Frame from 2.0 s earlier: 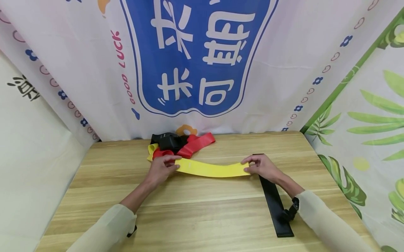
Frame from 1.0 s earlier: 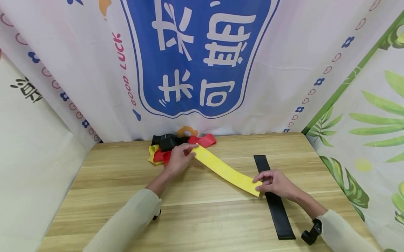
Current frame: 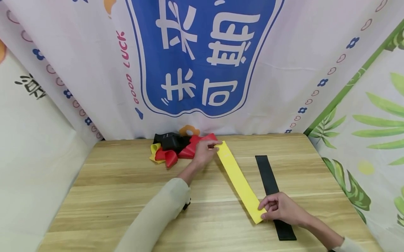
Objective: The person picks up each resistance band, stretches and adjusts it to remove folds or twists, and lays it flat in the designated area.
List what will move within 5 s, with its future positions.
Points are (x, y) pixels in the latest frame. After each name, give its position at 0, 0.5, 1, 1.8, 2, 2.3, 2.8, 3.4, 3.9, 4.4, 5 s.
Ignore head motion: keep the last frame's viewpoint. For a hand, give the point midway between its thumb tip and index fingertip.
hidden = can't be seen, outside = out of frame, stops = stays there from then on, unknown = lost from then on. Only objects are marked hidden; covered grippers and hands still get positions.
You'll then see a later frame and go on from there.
yellow resistance band: (240, 182) (247, 188) (252, 190) (257, 193) (257, 194) (257, 194) (257, 195) (258, 196) (256, 198) stops
left hand: (215, 145) (229, 148) (236, 152) (241, 156) (241, 156) (241, 157) (241, 157) (239, 156) (236, 155) (230, 152) (215, 148)
right hand: (255, 212) (256, 222) (259, 225) (262, 230) (261, 232) (262, 233) (263, 234) (262, 230) (254, 211) (244, 192) (236, 176)

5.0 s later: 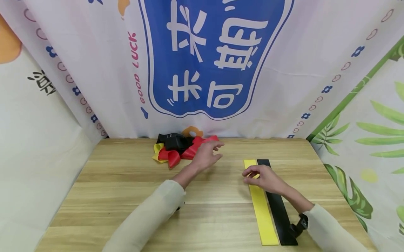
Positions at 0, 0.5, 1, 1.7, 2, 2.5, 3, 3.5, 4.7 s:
red resistance band: (196, 145) (196, 145) (196, 145) (202, 146) (201, 146) (202, 146) (202, 148) (207, 148) (209, 150)
left hand: (218, 150) (204, 146) (194, 148) (188, 151) (186, 151) (186, 152) (186, 152) (187, 150) (193, 152)
right hand: (238, 178) (231, 164) (223, 152) (214, 147) (211, 145) (207, 144) (208, 146) (215, 146) (217, 147)

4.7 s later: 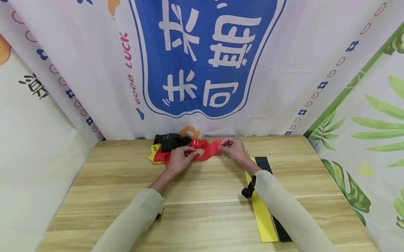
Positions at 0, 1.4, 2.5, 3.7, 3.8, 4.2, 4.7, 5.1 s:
red resistance band: (206, 150) (209, 152) (205, 160) (199, 162) stops
left hand: (190, 152) (192, 154) (190, 161) (180, 161) stops
right hand: (214, 146) (215, 150) (214, 166) (204, 154) (201, 154) (197, 151) (194, 153) (199, 154)

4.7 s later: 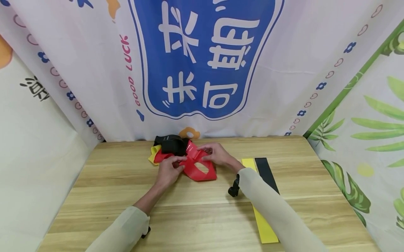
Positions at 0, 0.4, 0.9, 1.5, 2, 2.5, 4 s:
left hand: (180, 163) (179, 162) (178, 161) (174, 161) (172, 165) (172, 163) (168, 160)
right hand: (194, 154) (199, 155) (206, 156) (216, 155) (224, 155) (227, 153) (234, 151)

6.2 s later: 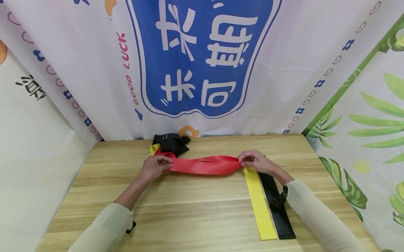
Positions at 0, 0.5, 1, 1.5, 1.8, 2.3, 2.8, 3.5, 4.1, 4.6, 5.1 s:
red resistance band: (206, 166) (207, 165) (207, 163) (209, 164) (210, 165) (212, 166) (216, 171) (221, 177) (224, 180) (229, 185) (234, 190)
left hand: (167, 164) (167, 164) (166, 163) (168, 162) (169, 159) (174, 153) (181, 147) (191, 146) (201, 146) (212, 147) (220, 150)
right hand: (234, 163) (235, 161) (237, 160) (237, 160) (239, 165) (241, 172) (242, 182) (241, 198) (238, 210) (238, 219) (241, 226)

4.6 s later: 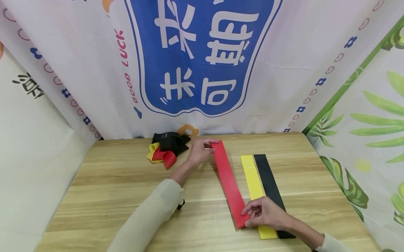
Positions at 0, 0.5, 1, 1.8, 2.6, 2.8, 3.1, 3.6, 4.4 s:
red resistance band: (229, 184) (234, 189) (237, 191) stops
left hand: (211, 146) (220, 149) (226, 151) (227, 153) (226, 157) (225, 158) (225, 158) (224, 158) (218, 156)
right hand: (238, 219) (241, 225) (241, 228) (242, 229) (242, 231) (242, 232) (242, 232) (240, 228) (230, 207)

